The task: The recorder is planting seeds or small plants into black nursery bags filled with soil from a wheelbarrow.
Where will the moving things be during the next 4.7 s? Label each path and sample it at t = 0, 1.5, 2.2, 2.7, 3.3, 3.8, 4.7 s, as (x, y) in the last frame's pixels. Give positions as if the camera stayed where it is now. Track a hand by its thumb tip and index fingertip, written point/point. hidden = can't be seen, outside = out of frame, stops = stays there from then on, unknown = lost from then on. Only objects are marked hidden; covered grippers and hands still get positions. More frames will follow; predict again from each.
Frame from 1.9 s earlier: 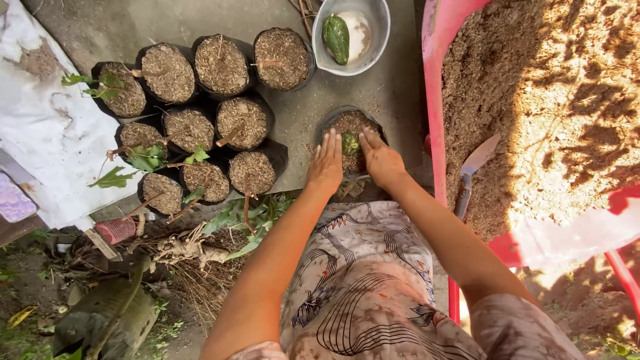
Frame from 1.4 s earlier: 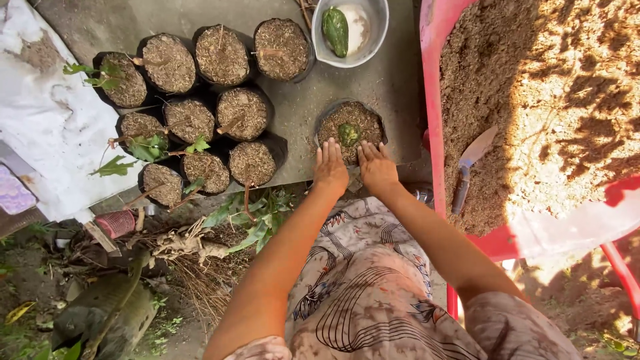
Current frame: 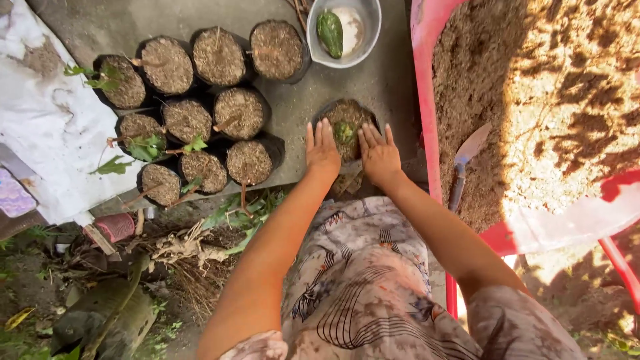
soil-filled black nursery bag with green fruit: (346, 130) (294, 104) (270, 120) stops
left hand: (325, 155)/(327, 129) (255, 108)/(256, 107) (262, 157)/(265, 144) (408, 198)/(419, 147) (403, 221)/(435, 182) (437, 280)/(467, 247) (480, 270)/(494, 244)
right hand: (365, 149)/(361, 129) (330, 110)/(335, 123) (358, 146)/(365, 136) (497, 200)/(492, 219) (464, 318)/(474, 320) (464, 337)/(468, 334) (469, 264)/(479, 260)

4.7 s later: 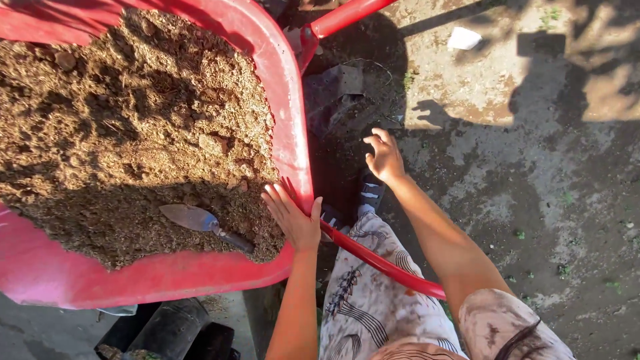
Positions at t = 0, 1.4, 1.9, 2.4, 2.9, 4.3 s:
empty black nursery bag: (333, 98) (417, 201) (234, 320) (133, 303) (110, 279) (65, 259)
metal garden trowel: (205, 224) (205, 224) (205, 224) (205, 224) (205, 224) (179, 138)
left hand: (321, 197)/(274, 185) (298, 261)/(255, 244) (182, 296)/(193, 262) (100, 316)/(96, 317) (82, 297)/(75, 298) (50, 290)/(50, 299)
right hand: (367, 155)/(366, 139) (470, 242)/(472, 210) (358, 350)/(333, 315) (214, 284)/(217, 255) (162, 253)/(163, 232) (215, 158)/(215, 138)

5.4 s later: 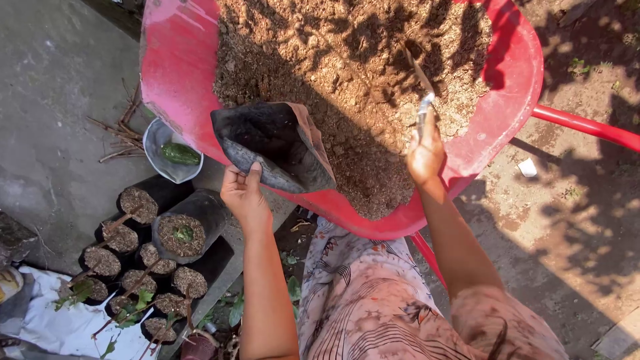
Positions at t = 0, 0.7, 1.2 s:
metal garden trowel: (425, 92) (419, 110) (406, 132)
right hand: (420, 131)/(433, 102) (408, 152)/(411, 130) (412, 163)/(427, 147)

